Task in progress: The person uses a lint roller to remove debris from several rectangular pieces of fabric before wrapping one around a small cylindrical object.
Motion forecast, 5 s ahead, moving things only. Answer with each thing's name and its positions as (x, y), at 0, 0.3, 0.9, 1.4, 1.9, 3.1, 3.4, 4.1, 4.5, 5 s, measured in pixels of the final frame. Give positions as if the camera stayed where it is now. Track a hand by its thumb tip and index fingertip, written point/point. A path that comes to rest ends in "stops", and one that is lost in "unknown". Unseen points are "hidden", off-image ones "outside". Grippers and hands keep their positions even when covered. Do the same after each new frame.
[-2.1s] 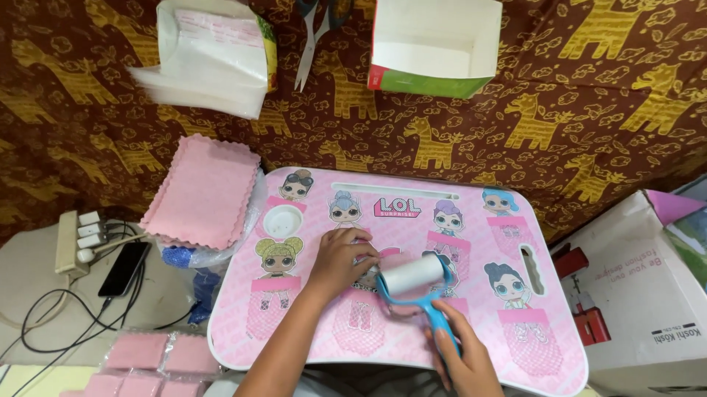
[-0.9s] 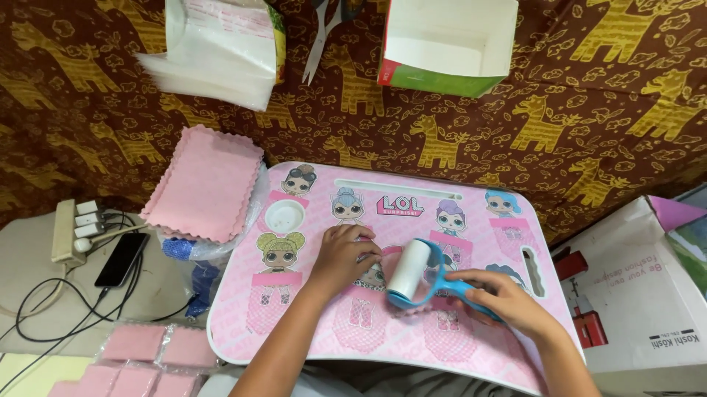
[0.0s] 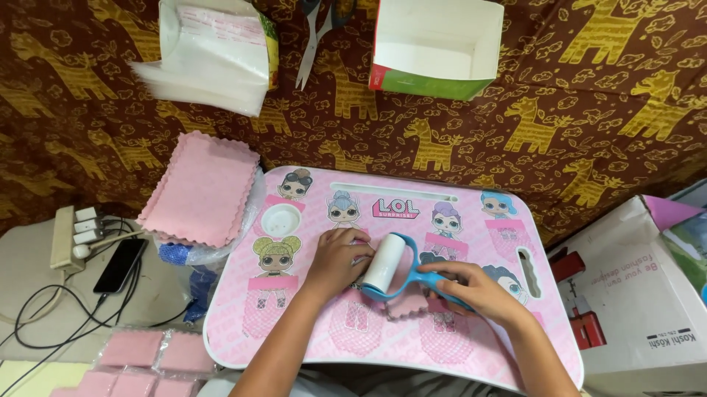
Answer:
blue lint roller: (392, 266) (413, 275) (396, 267) (417, 278) (431, 315) (396, 269) (419, 277) (417, 278) (392, 266) (414, 276)
right hand: (433, 286)/(418, 270) (461, 300)/(442, 281) (439, 287)/(424, 270) (453, 317)/(441, 289) (461, 378)/(454, 349) (439, 292)/(421, 272) (471, 299)/(450, 281) (472, 295)/(451, 279) (441, 280)/(421, 264) (463, 297)/(441, 279)

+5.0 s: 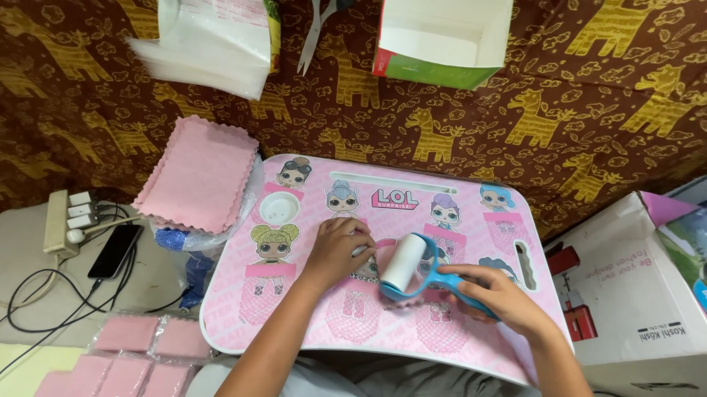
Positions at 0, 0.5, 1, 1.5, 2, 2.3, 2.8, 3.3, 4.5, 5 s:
blue lint roller: (411, 267) (409, 267) (390, 256) (429, 306) (413, 258) (428, 312) (408, 257) (420, 296) (402, 266) (461, 289)
right hand: (459, 289)/(438, 270) (453, 290)/(435, 273) (430, 276)/(413, 261) (461, 367)/(454, 335) (423, 307)/(423, 279) (451, 378)/(452, 346) (423, 303)/(422, 276) (461, 347)/(453, 314) (451, 288)/(434, 270) (497, 344)/(492, 317)

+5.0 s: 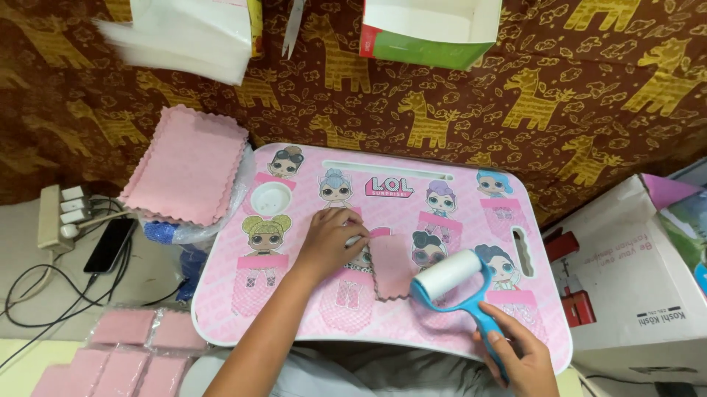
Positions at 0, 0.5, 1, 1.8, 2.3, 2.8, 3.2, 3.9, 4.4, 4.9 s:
blue lint roller: (454, 280) (464, 256) (466, 258) (473, 259) (458, 262) (420, 296) (393, 250) (397, 254) (422, 304) (379, 245)
folded pink cloth: (390, 267) (413, 266) (413, 270) (417, 282) (387, 281) (371, 273) stops
left hand: (366, 241)/(366, 239) (387, 254)/(399, 240) (382, 266)/(404, 260) (390, 263)/(393, 257) (353, 262)/(368, 251) (378, 240)/(381, 224) (362, 226)/(372, 221) (356, 222)/(365, 215) (376, 240)/(374, 228) (356, 216)/(361, 209)
right hand: (489, 335)/(484, 308) (484, 314)/(485, 288) (483, 317)/(485, 290) (493, 311)/(493, 285) (488, 317)/(482, 292) (454, 355)/(445, 331) (418, 293)/(414, 269) (410, 305)/(412, 275) (457, 367)/(449, 338) (420, 271)/(404, 255)

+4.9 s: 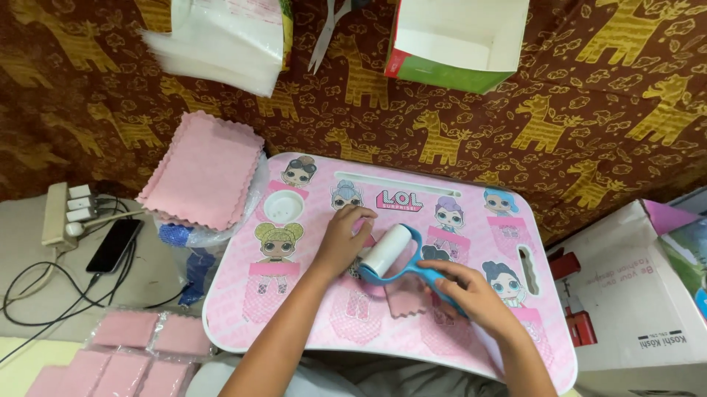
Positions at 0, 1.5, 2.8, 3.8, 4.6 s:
blue lint roller: (392, 255) (414, 261) (424, 305) (394, 256) (408, 254)
left hand: (370, 224)/(374, 218) (374, 228)/(380, 224) (390, 252)/(385, 234) (373, 229)/(384, 222) (369, 220)/(377, 217)
right hand: (434, 283)/(417, 265) (427, 308)/(427, 280) (460, 365)/(452, 336) (443, 278)/(426, 262) (427, 301)/(423, 271)

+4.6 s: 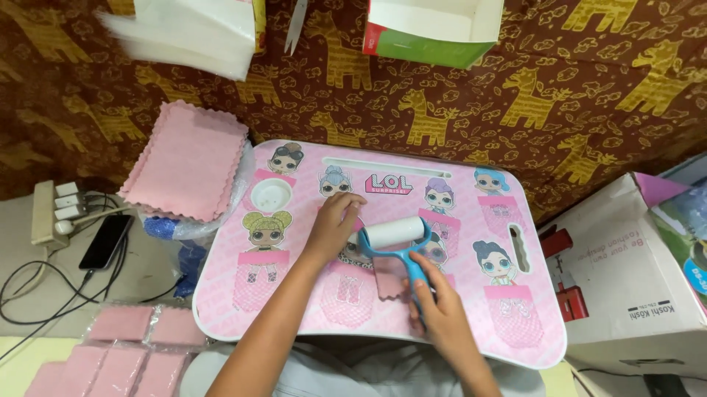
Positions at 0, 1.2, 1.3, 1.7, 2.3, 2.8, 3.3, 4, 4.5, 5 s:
blue lint roller: (395, 239) (414, 301) (419, 303) (533, 86) (427, 34) stops
clear plastic bag: hidden hidden hidden hidden hidden hidden hidden hidden (200, 20) (330, 113)
left hand: (356, 208)/(365, 204) (380, 239)/(375, 220) (381, 238)/(375, 221) (384, 238)/(376, 224) (382, 230)/(375, 219) (338, 192)/(341, 182) (180, 42)/(198, 2) (194, 53)/(192, 33) (174, 1)/outside (336, 160)/(356, 151)
right hand: (415, 284)/(411, 255) (439, 370)/(437, 340) (449, 374)/(445, 343) (525, 207)/(571, 155) (399, 91)/(351, 87) (414, 225)/(415, 203) (412, 221)/(412, 205) (410, 221)/(411, 203) (411, 221)/(412, 205) (422, 220)/(412, 201)

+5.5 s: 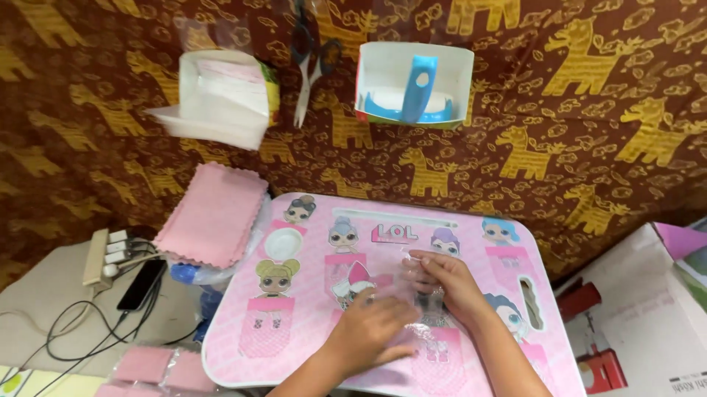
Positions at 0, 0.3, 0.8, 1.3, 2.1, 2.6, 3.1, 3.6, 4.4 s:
folded pink cloth: (394, 287) (394, 287) (394, 287) (394, 287) (436, 255) (424, 261) (424, 264) (419, 268) (404, 284)
clear plastic bag: (418, 303) (379, 287) (362, 309) (368, 308) (372, 318) (390, 328) (400, 338) (401, 340) (378, 324)
left hand: (418, 351)/(418, 313) (376, 272)/(367, 251) (349, 267)/(353, 267) (349, 271)/(352, 275) (367, 279)/(369, 279) (390, 295)/(389, 288) (396, 304)/(395, 297) (396, 297)/(396, 295) (381, 276)/(386, 279)
right hand: (425, 262)/(413, 253) (419, 266)/(405, 255) (404, 286)/(399, 277) (398, 296)/(403, 291) (466, 235)/(462, 231) (448, 238)/(445, 232) (451, 241)/(447, 234) (442, 244)/(438, 238) (410, 265)/(410, 254)

